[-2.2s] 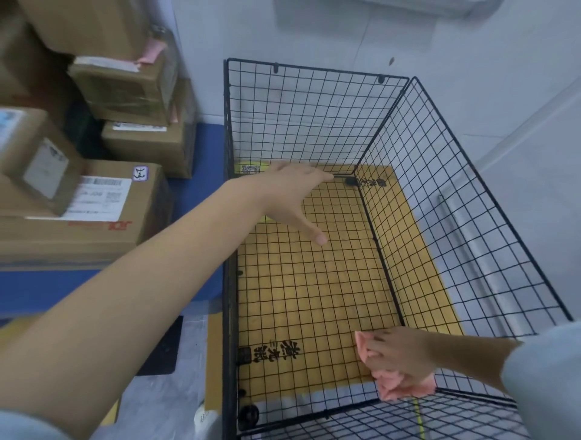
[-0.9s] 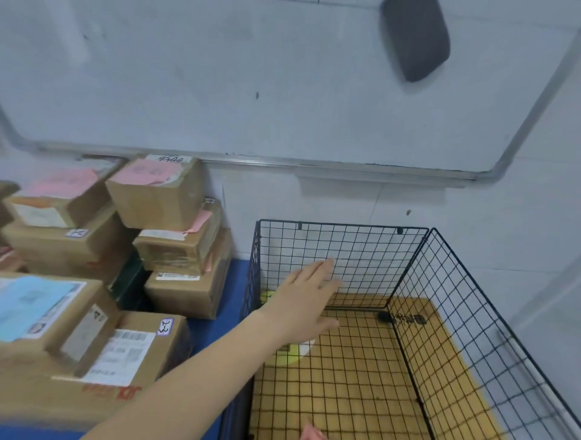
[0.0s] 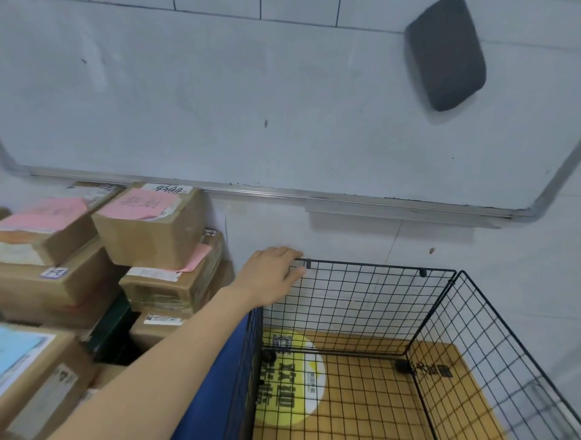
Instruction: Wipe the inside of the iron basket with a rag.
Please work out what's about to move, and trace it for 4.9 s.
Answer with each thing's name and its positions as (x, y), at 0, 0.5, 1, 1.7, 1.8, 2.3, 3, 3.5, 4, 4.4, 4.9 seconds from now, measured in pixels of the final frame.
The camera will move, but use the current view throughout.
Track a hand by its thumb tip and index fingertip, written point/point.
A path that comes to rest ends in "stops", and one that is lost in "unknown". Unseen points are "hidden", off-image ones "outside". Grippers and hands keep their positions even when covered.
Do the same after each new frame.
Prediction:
pink rag: hidden hidden (281, 303) (297, 313) (306, 312) (397, 296) (396, 295) (301, 288) (352, 306) (398, 311) (353, 309)

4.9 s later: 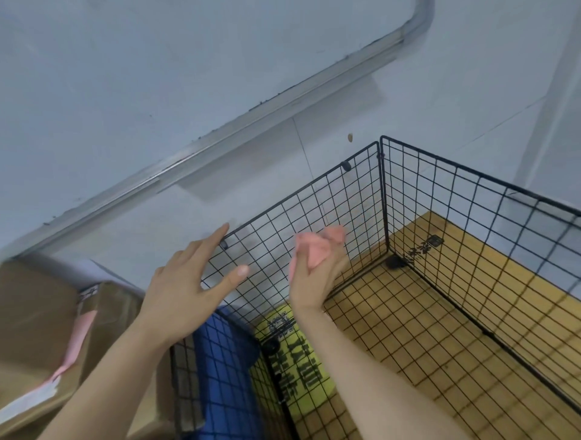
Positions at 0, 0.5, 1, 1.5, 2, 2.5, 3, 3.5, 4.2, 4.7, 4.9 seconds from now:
pink rag: (314, 251) (291, 290) (358, 251) (279, 320) (369, 256) (335, 276) (285, 318) (297, 322) outside outside outside
left hand: (243, 267)/(229, 219) (242, 275)/(227, 223) (249, 275)/(229, 221) (247, 281)/(227, 221) (250, 282)/(227, 221) (253, 278)/(229, 221) (252, 280)/(227, 223) (253, 311)/(196, 267) outside unknown
right hand: (302, 238)/(331, 231) (276, 290)/(294, 277) (354, 237)/(376, 239) (286, 305)/(285, 306) (366, 242)/(383, 249) (329, 266)/(357, 265) (279, 296)/(290, 301) (273, 320)/(291, 290) outside outside unknown

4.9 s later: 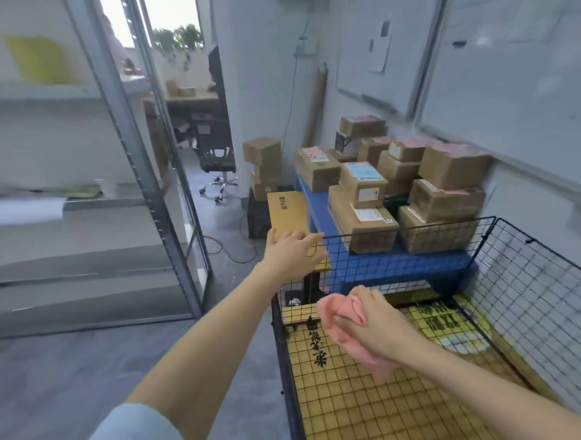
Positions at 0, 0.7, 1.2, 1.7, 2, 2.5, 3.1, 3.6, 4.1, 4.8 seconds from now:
pink rag: (348, 327) (343, 342) (342, 375) (345, 384) (345, 387) (310, 327) (277, 279) (290, 306) outside (281, 284)
left hand: (327, 249)/(322, 232) (312, 256)/(294, 234) (310, 279)/(266, 246) (301, 268)/(264, 254) (295, 267)/(265, 255) (297, 256)/(266, 251) (291, 252)/(284, 251) (282, 250)/(269, 255) (285, 251)/(267, 252) (282, 250)/(265, 253)
right hand: (332, 312)/(342, 295) (337, 343)/(329, 319) (335, 373)/(331, 355) (344, 399)/(327, 361) (342, 396)/(327, 363) (310, 327)/(309, 307) (268, 269)/(267, 264) (278, 308)/(279, 300) outside (270, 284)/(271, 279)

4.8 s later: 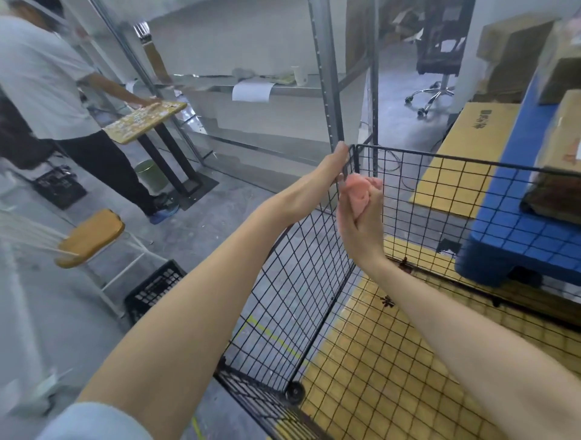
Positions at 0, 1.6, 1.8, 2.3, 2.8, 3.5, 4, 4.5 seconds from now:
pink rag: (357, 195) (288, 387) (292, 382) (320, 324) (368, 301) (501, 351) (525, 347) (558, 372)
left hand: (342, 144)/(345, 150) (357, 151)/(349, 148) (358, 155)/(348, 148) (362, 161)/(349, 147) (393, 151)/(384, 112) (512, 172)/(570, 134) outside outside
right hand: (339, 188)/(352, 187) (275, 408)/(282, 387) (280, 399)/(288, 367) (315, 337)/(316, 313) (369, 311)/(363, 278) (484, 348)/(535, 325) (509, 317)/(560, 341) (565, 331)/outside

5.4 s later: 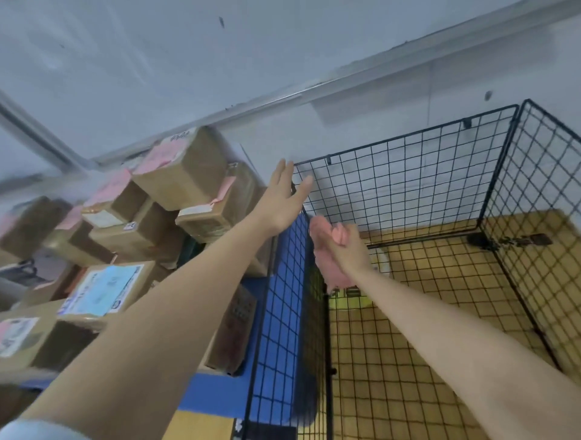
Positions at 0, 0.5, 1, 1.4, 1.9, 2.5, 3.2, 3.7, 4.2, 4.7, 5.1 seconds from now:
pink rag: (330, 250) (322, 253) (301, 206) (338, 278) (314, 279) (336, 315) (316, 351) (340, 375) outside outside outside
left hand: (312, 177)/(289, 160) (306, 169)/(287, 154) (310, 162)/(287, 150) (304, 168)/(281, 154) (305, 164)/(284, 150) (315, 202)/(286, 187) (309, 243)/(274, 219) (298, 282)/(276, 254) (295, 359)/(258, 303) (273, 345)/(260, 300) (277, 354)/(255, 305)
right hand: (320, 232)/(333, 232) (316, 230)/(319, 232) (293, 170)/(290, 179) (338, 251)/(332, 259) (303, 248)/(311, 253) (320, 276)/(334, 278) (312, 305)/(309, 313) (323, 326)/(332, 324) outside/(313, 423) outside/(264, 392) outside

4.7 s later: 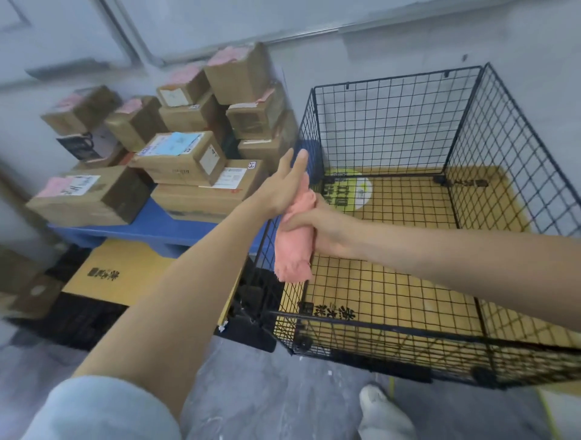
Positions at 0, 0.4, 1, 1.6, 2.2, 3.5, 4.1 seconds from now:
pink rag: (296, 234) (320, 296) (292, 304) (306, 284) (386, 255) (429, 276) (466, 303)
left hand: (305, 152)/(293, 148) (306, 156)/(289, 149) (307, 160)/(291, 157) (305, 156)/(292, 154) (309, 162)/(290, 156) (313, 204)/(264, 214) (329, 248)/(272, 271)
right hand: (279, 233)/(286, 201) (313, 309)/(307, 278) (281, 324)/(282, 278) (298, 294)/(283, 261) (390, 261)/(349, 236) (457, 285)/(393, 294) (480, 288)/(449, 327)

